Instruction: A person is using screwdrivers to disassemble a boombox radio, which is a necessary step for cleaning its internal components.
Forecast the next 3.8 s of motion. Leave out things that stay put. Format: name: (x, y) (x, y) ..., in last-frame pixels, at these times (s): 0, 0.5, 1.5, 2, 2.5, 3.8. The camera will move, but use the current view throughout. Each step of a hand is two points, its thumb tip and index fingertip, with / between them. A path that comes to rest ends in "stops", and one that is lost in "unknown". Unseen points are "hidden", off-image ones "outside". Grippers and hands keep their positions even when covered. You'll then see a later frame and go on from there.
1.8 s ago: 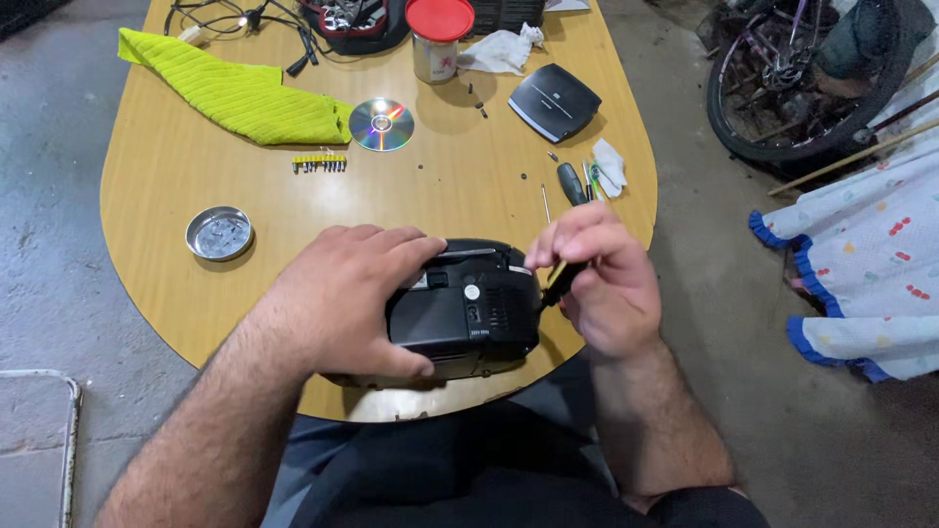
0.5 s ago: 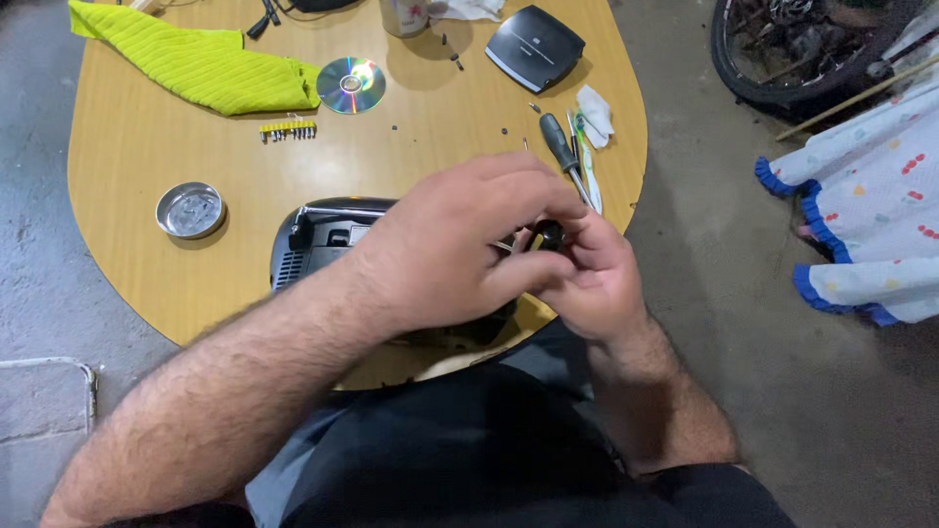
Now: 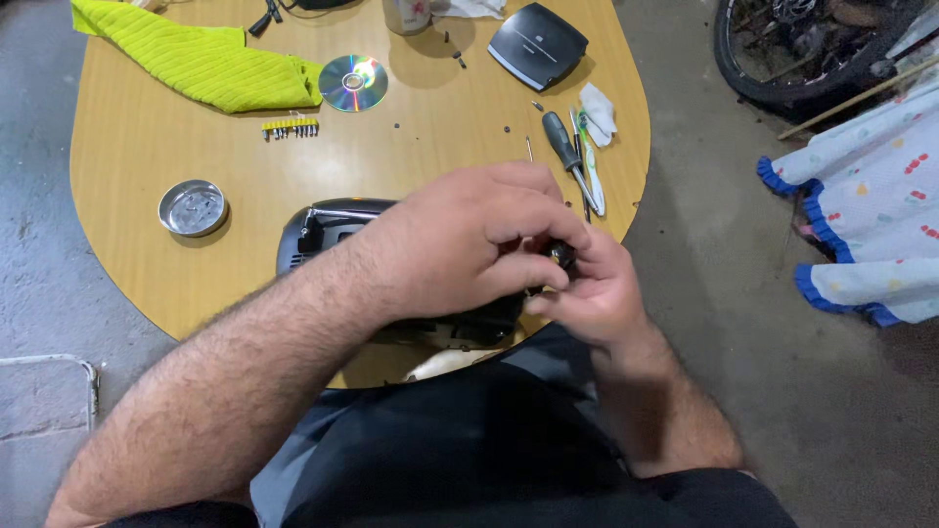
left hand: (556, 273)/(585, 251) (564, 271)/(593, 257) (585, 296)/(562, 244) (585, 284)/(568, 247) (580, 286)/(555, 251) (558, 284)/(587, 257)
right hand: (531, 304)/(530, 244) (539, 304)/(530, 228) (525, 314)/(529, 270) stops

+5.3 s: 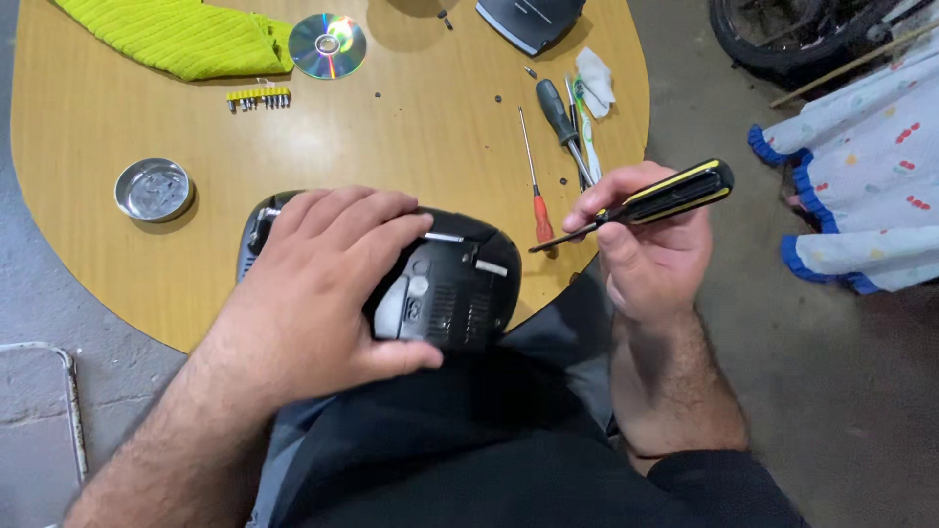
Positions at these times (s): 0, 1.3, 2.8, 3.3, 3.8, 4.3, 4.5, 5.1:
black and yellow screwdriver: (643, 205) (547, 225) (538, 206) (539, 193) (549, 192) (562, 179) (557, 206) (574, 200)
left hand: (442, 365)/(426, 222) (445, 363)/(432, 228) (461, 364)/(437, 214) (467, 353)/(435, 210) (472, 356)/(438, 216) (578, 209)/(610, 138) (577, 188)/(623, 189) (598, 219)/(601, 196)
right hand: (603, 225)/(613, 189) (518, 251)/(534, 208) (594, 176)/(525, 182) (590, 147)/(535, 169) (596, 144)/(537, 176) (567, 174)/(533, 163) (533, 169)/(540, 129) (532, 226)/(548, 213)

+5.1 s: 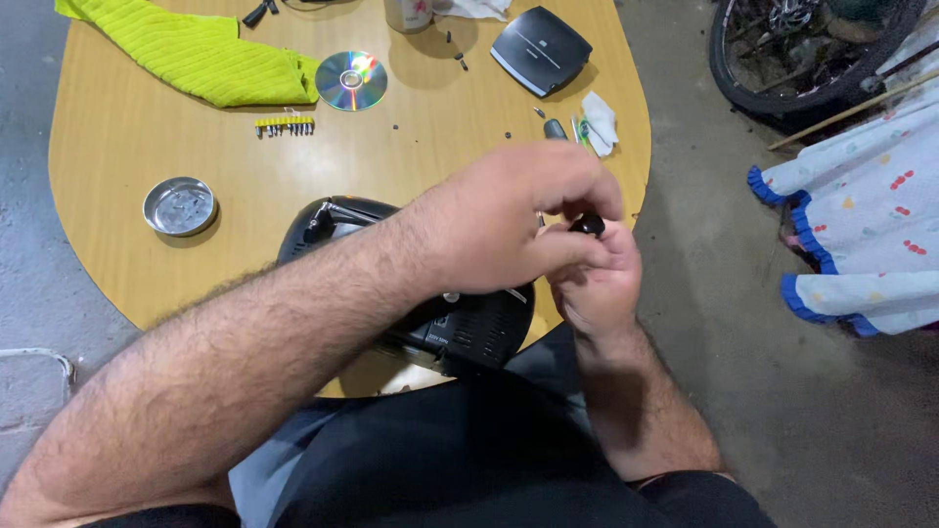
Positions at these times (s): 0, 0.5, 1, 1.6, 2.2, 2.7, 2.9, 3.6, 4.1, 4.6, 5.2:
black and yellow screwdriver: (581, 230) (587, 227) (586, 229) (584, 243) (590, 248) (594, 252) (599, 256) (588, 259) (589, 265) (600, 271) (679, 273)
left hand: (604, 249)/(607, 228) (622, 247)/(608, 225) (615, 237)/(612, 240) (593, 240)/(634, 247) (610, 251)/(629, 263) (597, 274)/(622, 249) (613, 273)/(646, 254) (616, 292)/(606, 258) (614, 310)/(599, 259) (583, 283)/(583, 222) (316, 303)/(332, 196)
right hand: (541, 253)/(556, 241) (538, 267)/(560, 250) (557, 266)/(563, 276) (577, 263)/(566, 226) (565, 298)/(564, 227) (569, 284)/(569, 234) (577, 279)/(575, 235) (542, 288)/(557, 280) (566, 294)/(571, 254) (577, 295)/(580, 254) (654, 303)/(673, 245)

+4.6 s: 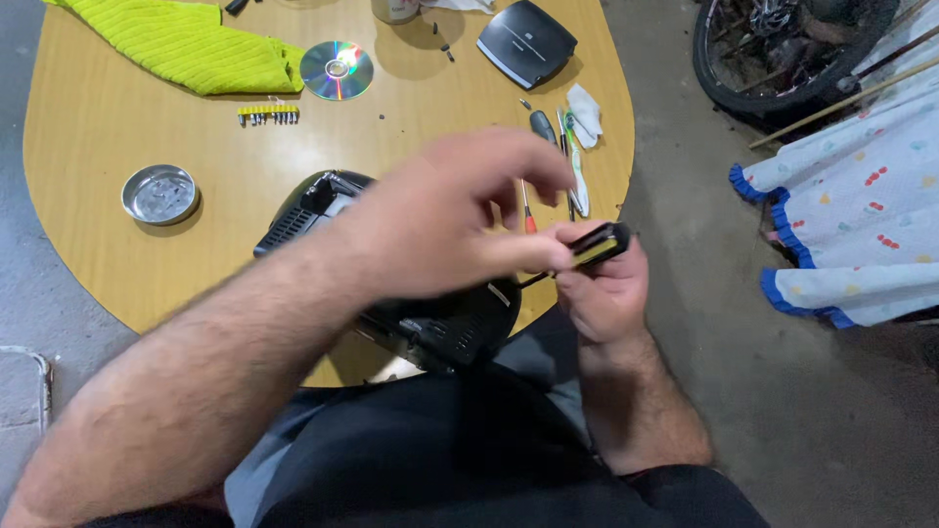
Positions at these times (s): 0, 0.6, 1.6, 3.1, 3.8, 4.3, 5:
black boombox radio: (390, 271) (388, 269) (396, 288) (424, 273) stops
black and yellow screwdriver: (584, 252) (659, 246) (481, 301) (235, 351) (239, 357) (251, 363) (254, 358)
left hand: (567, 258)/(567, 198) (302, 282)/(318, 178) (343, 420)/(262, 284) (240, 369)/(267, 343) (279, 377)/(232, 355) (285, 376)/(268, 334) (287, 378)/(236, 340)
right hand: (562, 275)/(565, 236) (635, 276)/(653, 220) (462, 337)/(488, 266) (214, 384)/(204, 320) (227, 364)/(189, 344) (243, 372)/(192, 359) (241, 365)/(187, 348)

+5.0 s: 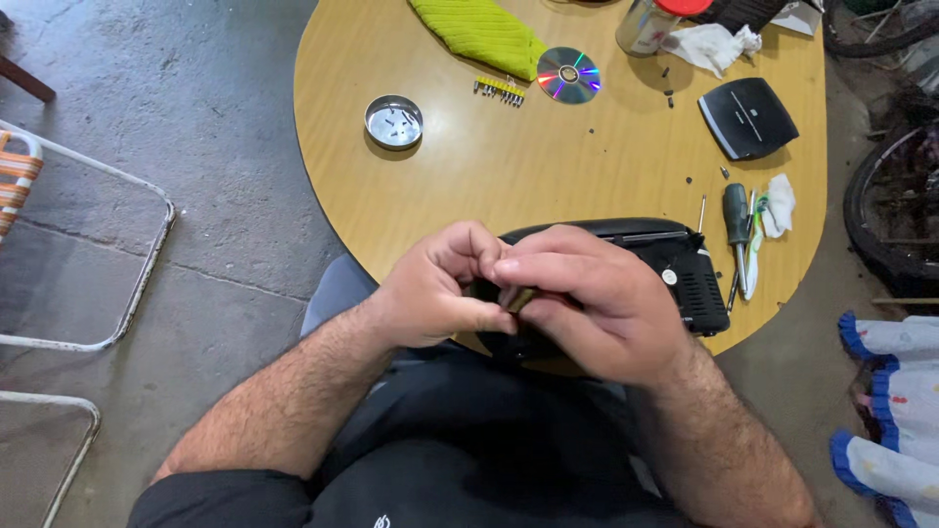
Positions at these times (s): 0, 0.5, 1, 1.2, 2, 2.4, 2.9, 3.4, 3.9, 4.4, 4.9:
left hand: (513, 328)/(489, 276) (514, 326)/(494, 274) (516, 314)/(496, 266) (523, 306)/(517, 261) (526, 314)/(495, 271) (529, 315)/(488, 281) (536, 319)/(501, 272) (530, 328)/(519, 259) (510, 300)/(524, 277) (516, 314)/(494, 287) (531, 328)/(504, 274)
right hand: (525, 302)/(502, 269) (529, 308)/(508, 279) (529, 296)/(511, 278) (523, 300)/(515, 273) (524, 314)/(516, 263) (533, 316)/(522, 275) (524, 323)/(516, 274) (524, 329)/(515, 274) (533, 332)/(528, 272) (532, 334)/(525, 274) (523, 344)/(519, 279)

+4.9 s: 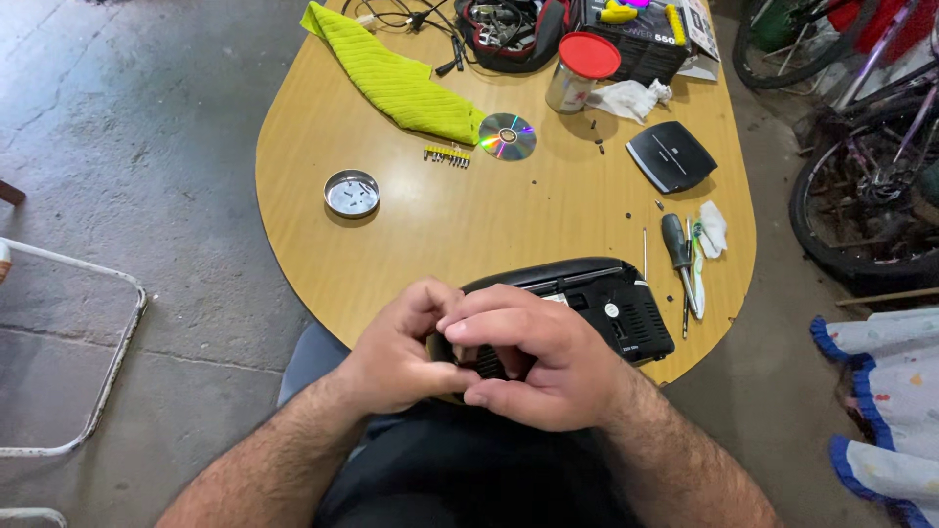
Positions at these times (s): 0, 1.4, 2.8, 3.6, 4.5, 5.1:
black and yellow screwdriver: (465, 353) (468, 359) (408, 267) (451, 284) (444, 290) (465, 269)
left hand: (481, 378)/(451, 330) (465, 371)/(477, 336) (417, 308)/(410, 262) (453, 306)/(456, 273) (453, 325)/(445, 301) (464, 342)/(451, 284)
right hand: (466, 395)/(453, 336) (476, 391)/(459, 334) (532, 352)/(517, 264) (501, 347)/(494, 277) (469, 370)/(451, 263) (443, 267)/(439, 246)

